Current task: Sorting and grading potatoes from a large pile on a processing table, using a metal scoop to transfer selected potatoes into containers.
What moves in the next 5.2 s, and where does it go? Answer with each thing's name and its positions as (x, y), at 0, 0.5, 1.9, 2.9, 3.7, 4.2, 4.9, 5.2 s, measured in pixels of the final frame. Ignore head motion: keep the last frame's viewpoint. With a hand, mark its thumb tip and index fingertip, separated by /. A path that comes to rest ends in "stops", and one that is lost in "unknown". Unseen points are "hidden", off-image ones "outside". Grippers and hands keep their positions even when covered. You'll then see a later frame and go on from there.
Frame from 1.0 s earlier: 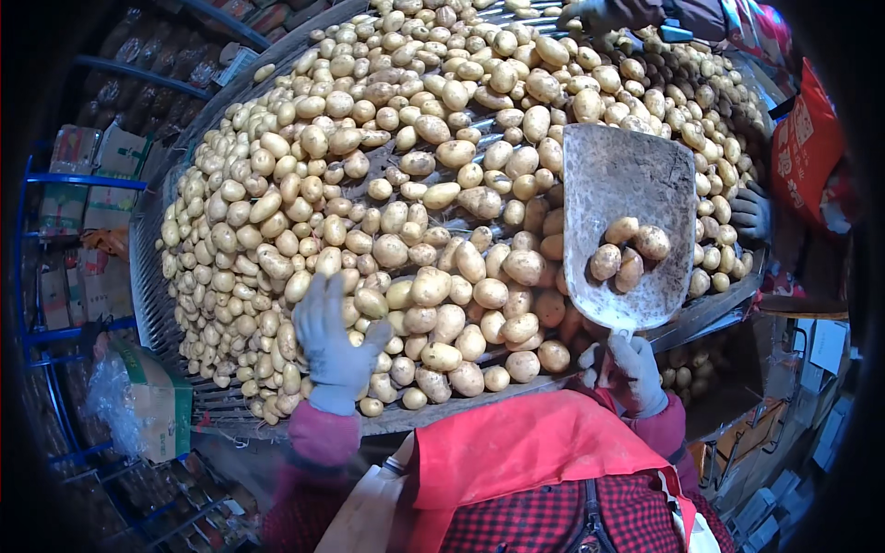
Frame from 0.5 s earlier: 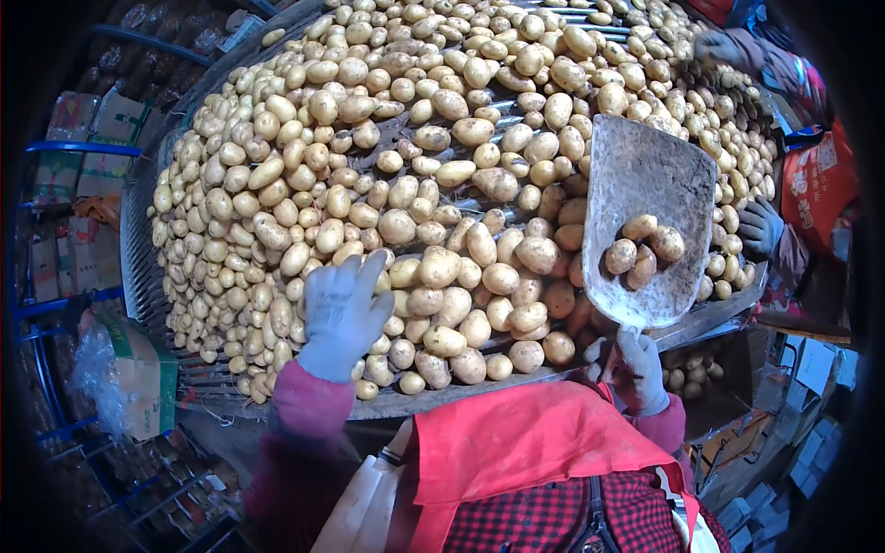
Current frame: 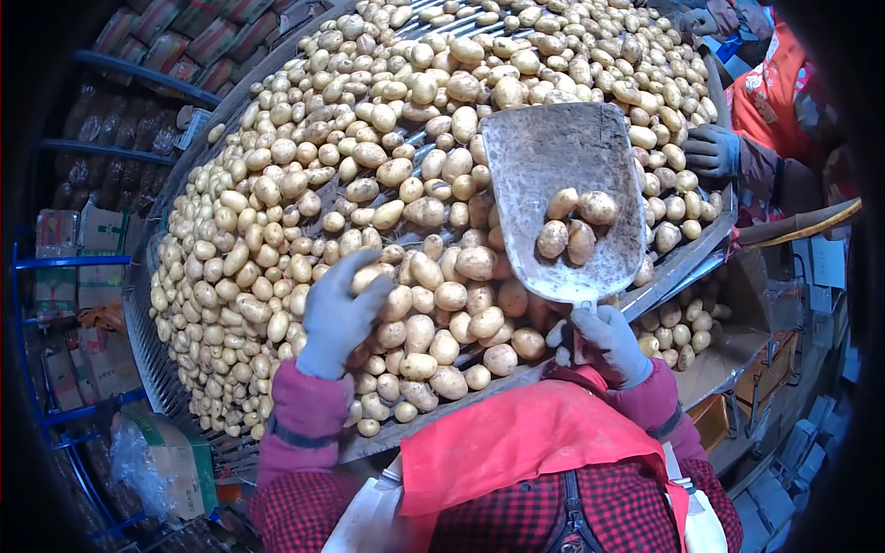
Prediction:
metal scoop: (564, 200) (561, 200) (579, 196) (575, 196) (566, 198) (564, 198) (586, 185) (590, 181)
oval yellow potato: (371, 279) (537, 176) (559, 192) (553, 189) (543, 188) (541, 189) (565, 179) (569, 176)
long yellow potato: hidden hidden hidden hidden (370, 277) (572, 201) (596, 206) (599, 203)
bunch of four brownish potatoes: (574, 225) (571, 226) (582, 227) (580, 227) (573, 226) (576, 231) (591, 223) (595, 220)
left hand: (395, 283)/(377, 254) (371, 304)/(320, 255) (449, 231)/(409, 175) (304, 285)/(297, 268) (386, 267)/(380, 245) (334, 282)/(292, 249) (427, 280)/(387, 245) (448, 320)/(423, 274)
right hand: (577, 309)/(560, 337) (578, 310)/(565, 342) (582, 311)/(567, 337) (588, 303)/(567, 320) (581, 305)/(564, 329) (586, 299)/(573, 332) (601, 306)/(591, 303) (605, 315)/(599, 298)

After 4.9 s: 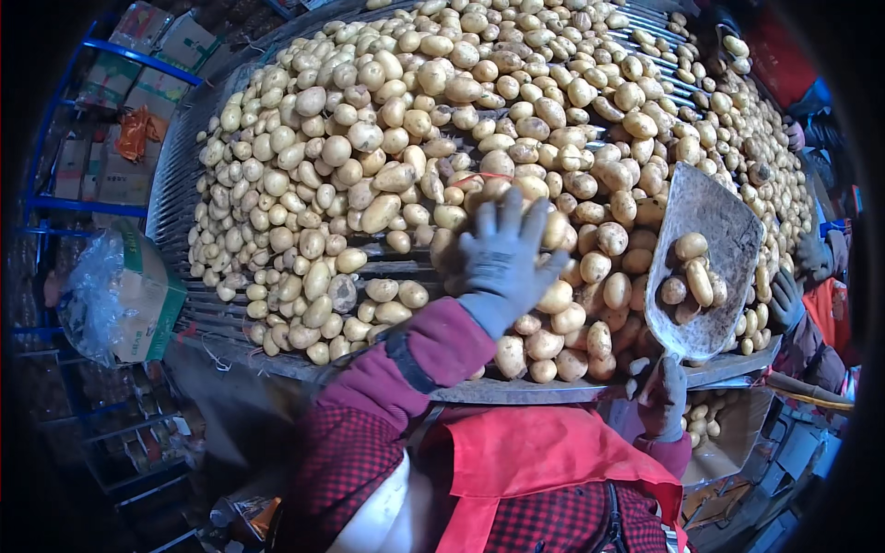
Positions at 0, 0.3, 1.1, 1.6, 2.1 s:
left hand: (554, 256)/(538, 202) (568, 305)/(574, 251) (461, 195)/(436, 148) (473, 107)/(477, 84) (503, 167)/(504, 139)
right hand: (661, 365)/(650, 358) (655, 374)/(656, 357) (659, 362)/(641, 385) (658, 366)/(630, 389) (657, 367)/(628, 368)

